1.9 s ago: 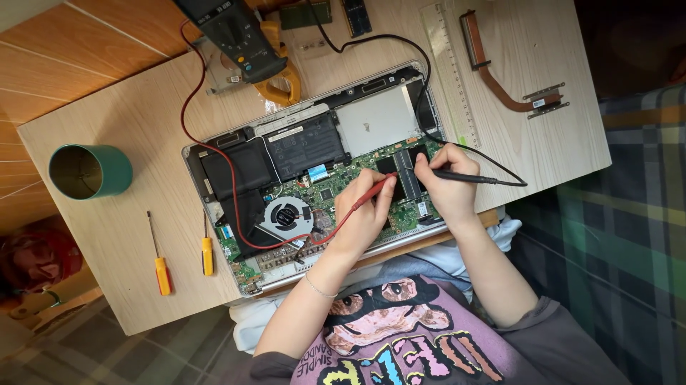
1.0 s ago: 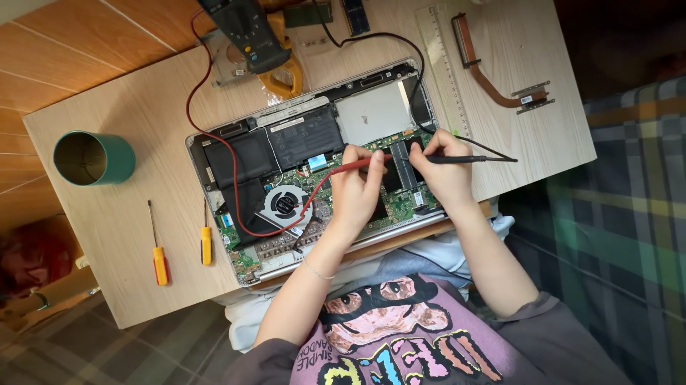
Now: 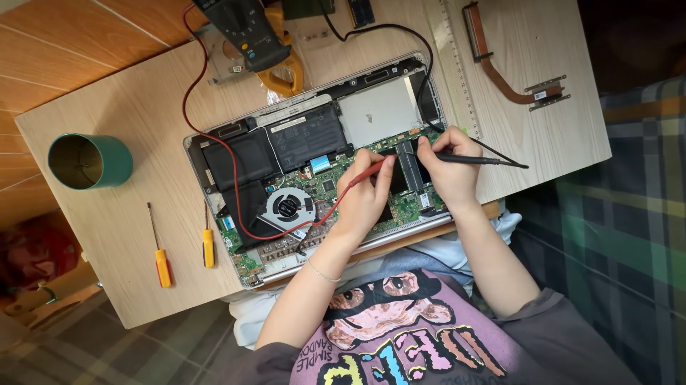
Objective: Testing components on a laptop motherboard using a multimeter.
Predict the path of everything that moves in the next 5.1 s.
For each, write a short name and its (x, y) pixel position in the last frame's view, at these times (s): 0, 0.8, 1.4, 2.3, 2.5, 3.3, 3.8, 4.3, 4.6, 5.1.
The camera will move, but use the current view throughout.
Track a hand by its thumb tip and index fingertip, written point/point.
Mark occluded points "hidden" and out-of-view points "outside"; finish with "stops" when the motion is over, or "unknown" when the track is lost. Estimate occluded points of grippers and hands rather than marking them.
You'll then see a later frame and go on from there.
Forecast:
red multimeter probe: (370, 171) (372, 171) (371, 167) (368, 226) (354, 225) (338, 227) (361, 233) (367, 235) stops
black multimeter probe: (462, 159) (461, 157) (460, 156) (472, 226) (482, 223) (438, 219) (449, 225) (449, 225) (447, 226) (443, 224)
left hand: (391, 159)/(381, 162) (393, 159)/(383, 162) (394, 157)/(383, 158) (382, 224)/(378, 211) (371, 225)/(369, 213) (350, 225)/(350, 218) (381, 223)/(370, 224) stops
right hand: (421, 138)/(436, 154) (418, 140)/(435, 153) (419, 137)/(436, 151) (438, 203)/(451, 206) (444, 198)/(458, 203) (400, 199)/(413, 203) (410, 202)/(424, 211) stops

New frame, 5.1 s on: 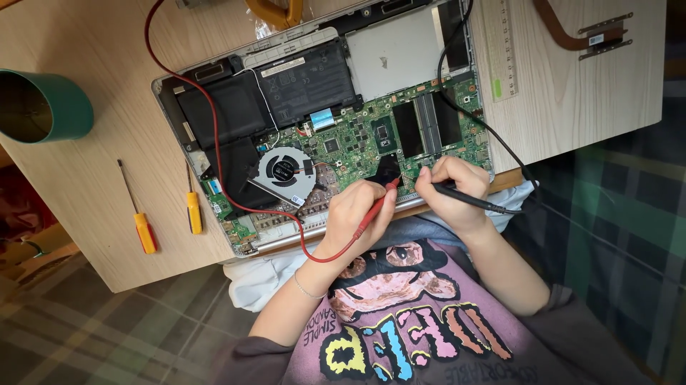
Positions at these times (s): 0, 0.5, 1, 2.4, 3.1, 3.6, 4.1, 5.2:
red multimeter probe: (377, 205) (377, 209) (375, 208) (325, 197) (332, 200) (334, 200) (334, 200) (339, 191)
black multimeter probe: (462, 197) (462, 199) (461, 197) (440, 176) (431, 180) (428, 178) (427, 177) (415, 169)
left hand: (395, 190)/(381, 197) (395, 194)/(382, 199) (395, 201)/(382, 201) (342, 184)/(338, 178) (353, 183)/(345, 182) (356, 183)/(348, 184) (354, 182)/(346, 185) (361, 174)/(351, 181)
right hand: (422, 168)/(439, 183) (421, 170)/(440, 186) (422, 170)/(441, 185) (395, 145)/(410, 158) (388, 152)/(405, 168) (386, 152)/(403, 167) (383, 151)/(401, 166) (377, 154)/(398, 163)

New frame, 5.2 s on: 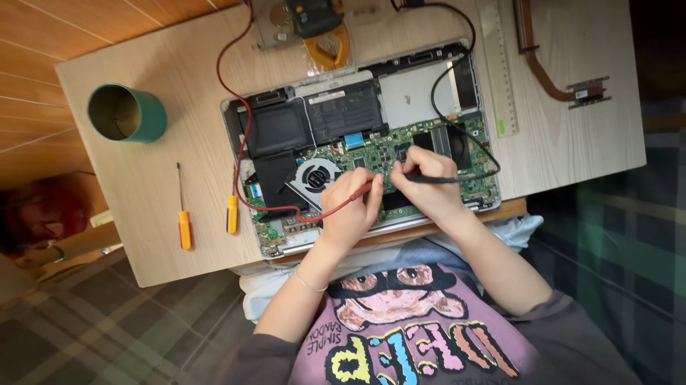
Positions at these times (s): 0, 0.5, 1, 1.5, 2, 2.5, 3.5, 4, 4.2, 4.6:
red multimeter probe: (361, 190) (91, 316) (306, 173) (329, 192) (339, 179) (358, 138) (352, 152) (362, 154) (360, 152) (357, 150)
black multimeter probe: (427, 179) (422, 204) (432, 201) (462, 187) (462, 169) (475, 171) (465, 165) (468, 159) (470, 153) (473, 154)
left hand: (381, 176)/(371, 182) (76, 316)/(108, 296) (328, 186)/(316, 172) (354, 176)/(351, 155) (349, 170)/(352, 158) (380, 137)/(378, 132) (377, 145)/(365, 147) (388, 147)/(372, 152) (386, 144)/(370, 150) (383, 140)/(371, 146)
right hand: (394, 164)/(413, 173) (388, 182)/(406, 189) (394, 179)/(410, 187) (421, 170)/(435, 179) (416, 152)/(430, 160) (441, 140)/(453, 151) (422, 141)/(437, 149) (426, 133)/(440, 148) (428, 130)/(441, 143) (430, 126)/(442, 141)

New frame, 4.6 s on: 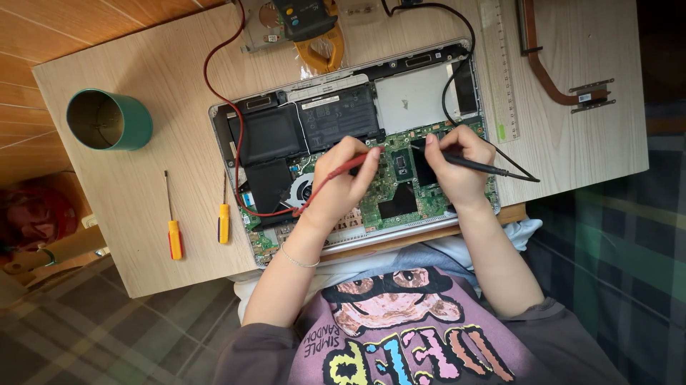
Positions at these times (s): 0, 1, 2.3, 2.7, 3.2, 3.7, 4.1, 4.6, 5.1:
red multimeter probe: (353, 163) (324, 169) (357, 213) (351, 211) (352, 211) (354, 210) (356, 209) (362, 208) (374, 209)
black multimeter probe: (471, 165) (458, 172) (447, 198) (440, 197) (437, 195) (433, 195) (420, 179) (428, 205) (554, 183)
left hand: (379, 153)/(367, 158) (348, 161)/(344, 161) (377, 197)/(369, 201) (371, 194)/(364, 201) (371, 193)/(364, 200) (372, 191)/(363, 201) (373, 191)/(364, 200) (381, 189)/(372, 197) (391, 198)/(385, 195)
right hand: (426, 136)/(439, 151) (410, 154)/(423, 166) (405, 177)/(418, 188) (397, 180)/(410, 186) (395, 178)/(407, 185) (393, 178)/(408, 187) (387, 174)/(403, 179) (394, 180)/(410, 189) (503, 164)/(513, 173)

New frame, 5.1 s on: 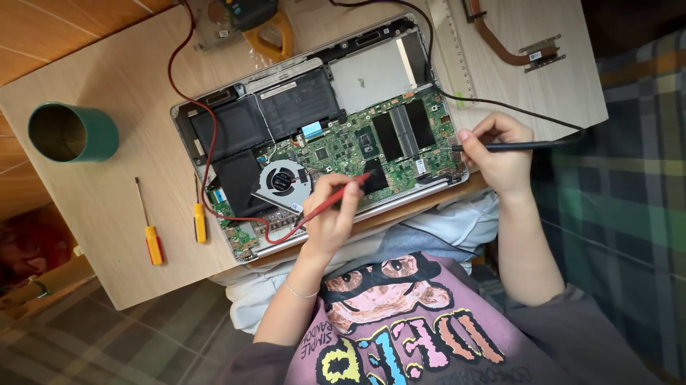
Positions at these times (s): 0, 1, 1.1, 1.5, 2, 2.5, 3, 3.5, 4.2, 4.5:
red multimeter probe: (338, 196) (381, 164) (387, 165) (402, 167) (407, 167) (407, 167) (410, 169) (412, 168) (394, 176) (245, 261)
black multimeter probe: (512, 145) (494, 167) (494, 169) (494, 165) (490, 167) (488, 154) stops
left hand: (353, 182)/(348, 180) (404, 161)/(393, 155) (413, 162)/(404, 157) (425, 165)/(417, 158) (429, 163)/(418, 156) (428, 159)/(417, 158) (428, 161)/(417, 159) (430, 162)/(418, 160) (418, 176)/(410, 173) (289, 224)/(288, 219)
right hand: (462, 133)/(472, 141) (487, 132)/(462, 146) (477, 135)/(458, 151) (471, 133)/(456, 153) (469, 128)/(455, 149) (458, 119)/(449, 143) (457, 122)/(450, 140) (457, 123)/(450, 143) (453, 133)/(451, 148) (447, 130)/(450, 148)

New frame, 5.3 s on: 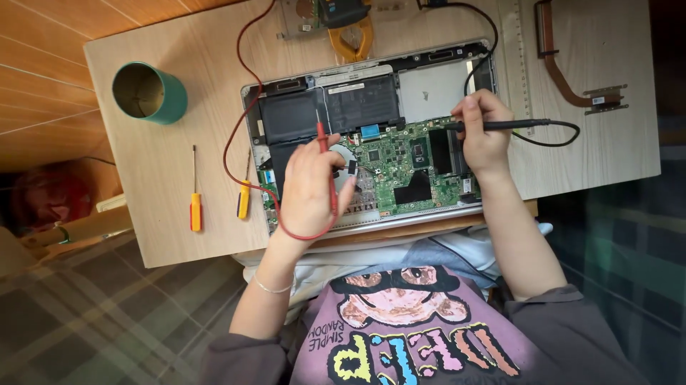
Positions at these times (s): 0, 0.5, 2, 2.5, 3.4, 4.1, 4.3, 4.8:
red multimeter probe: (326, 160) (342, 124) (363, 129) (364, 128) (380, 128) (392, 120) (395, 120) (395, 115)
black multimeter probe: (501, 125) (501, 128) (492, 119) (484, 122) (474, 113) (473, 116) stops
silver laptop cooling fan: (340, 164) (328, 132) stops
left hand: (351, 181)/(338, 162) (363, 117)/(373, 108) (390, 125)/(377, 119) (391, 124)/(378, 120) (404, 124)/(395, 118) (412, 117)/(402, 114) (415, 116)/(404, 114) (416, 109)/(402, 112)
right hand: (468, 99)/(459, 116) (503, 114)/(460, 121) (470, 88)/(457, 111) (450, 97)/(445, 113) (443, 82)/(438, 104) (438, 90)/(448, 112) (434, 92)/(446, 111) (430, 98)/(443, 107)

